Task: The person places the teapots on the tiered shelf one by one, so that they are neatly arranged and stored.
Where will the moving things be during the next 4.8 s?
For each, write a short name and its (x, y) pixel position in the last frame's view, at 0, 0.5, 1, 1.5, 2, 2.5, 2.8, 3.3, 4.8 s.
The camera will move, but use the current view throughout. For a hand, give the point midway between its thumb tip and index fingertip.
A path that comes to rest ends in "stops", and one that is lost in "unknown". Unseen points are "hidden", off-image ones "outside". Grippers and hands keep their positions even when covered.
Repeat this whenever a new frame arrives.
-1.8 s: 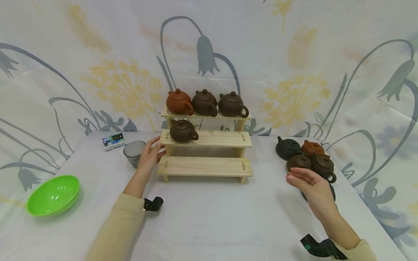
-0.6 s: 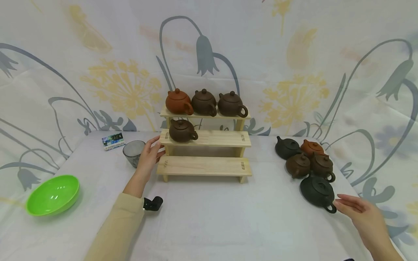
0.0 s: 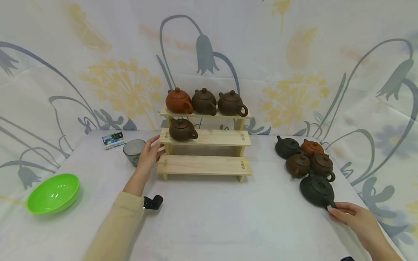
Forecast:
dark green flat clay teapot: (317, 191) (315, 191) (302, 185) (282, 170) (256, 155) (234, 143) (224, 138) (213, 134) (208, 132)
right hand: (330, 205) (331, 207) (320, 198) (302, 183) (278, 164) (255, 149) (244, 144) (232, 138) (261, 153)

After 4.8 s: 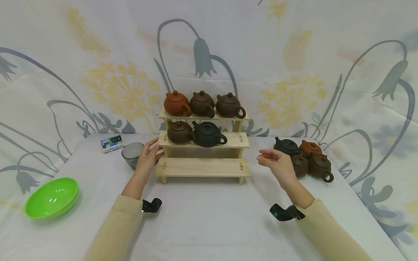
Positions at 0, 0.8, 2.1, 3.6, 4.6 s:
round brown clay teapot: (300, 165) (300, 165) (294, 167) (259, 143) (236, 133)
right hand: (259, 154) (290, 166) (304, 179) (277, 151) (253, 138)

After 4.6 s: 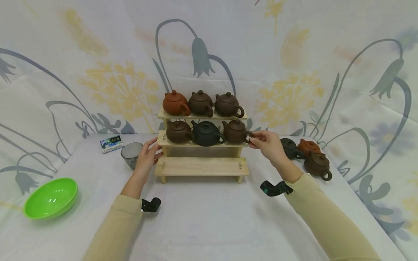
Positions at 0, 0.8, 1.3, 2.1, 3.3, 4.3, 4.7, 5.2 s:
black flat clay teapot: (289, 148) (289, 148) (289, 148) (285, 148) (281, 152) (265, 159) (254, 165) (229, 166)
right hand: (252, 137) (259, 140) (280, 147) (299, 154) (293, 161) (285, 164) (276, 168) (251, 168)

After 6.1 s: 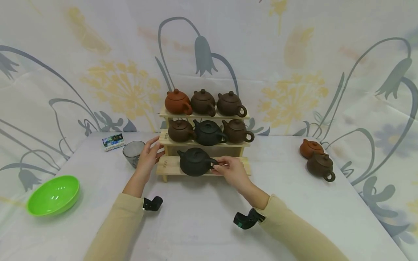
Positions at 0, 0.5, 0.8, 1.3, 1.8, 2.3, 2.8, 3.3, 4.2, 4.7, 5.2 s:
black flat clay teapot: (195, 162) (187, 161) stops
brown clay teapot: (320, 165) (320, 165) (320, 165) (320, 165) (320, 165) (320, 165) (320, 165) (320, 165) (320, 165) (305, 164) (280, 163)
right hand: (215, 165) (206, 164) (204, 166) (213, 166) (237, 165) (262, 166) (292, 168) (323, 171) (324, 177) (311, 176) (293, 175)

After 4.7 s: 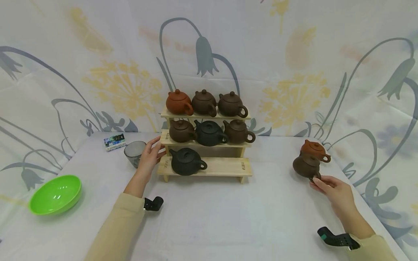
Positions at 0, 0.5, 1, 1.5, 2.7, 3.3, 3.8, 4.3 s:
brown clay teapot: (306, 165) (281, 163) (256, 165) (234, 163) (213, 159) stops
right hand: (312, 177) (294, 176) (274, 174) (252, 171) (229, 166) (262, 162) (298, 159) (326, 161)

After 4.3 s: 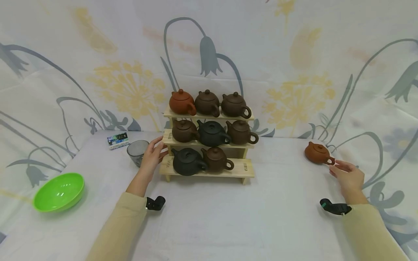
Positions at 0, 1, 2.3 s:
small orange-red clay teapot: (317, 153) (305, 157) (252, 165)
right hand: (330, 163) (314, 164) (271, 170)

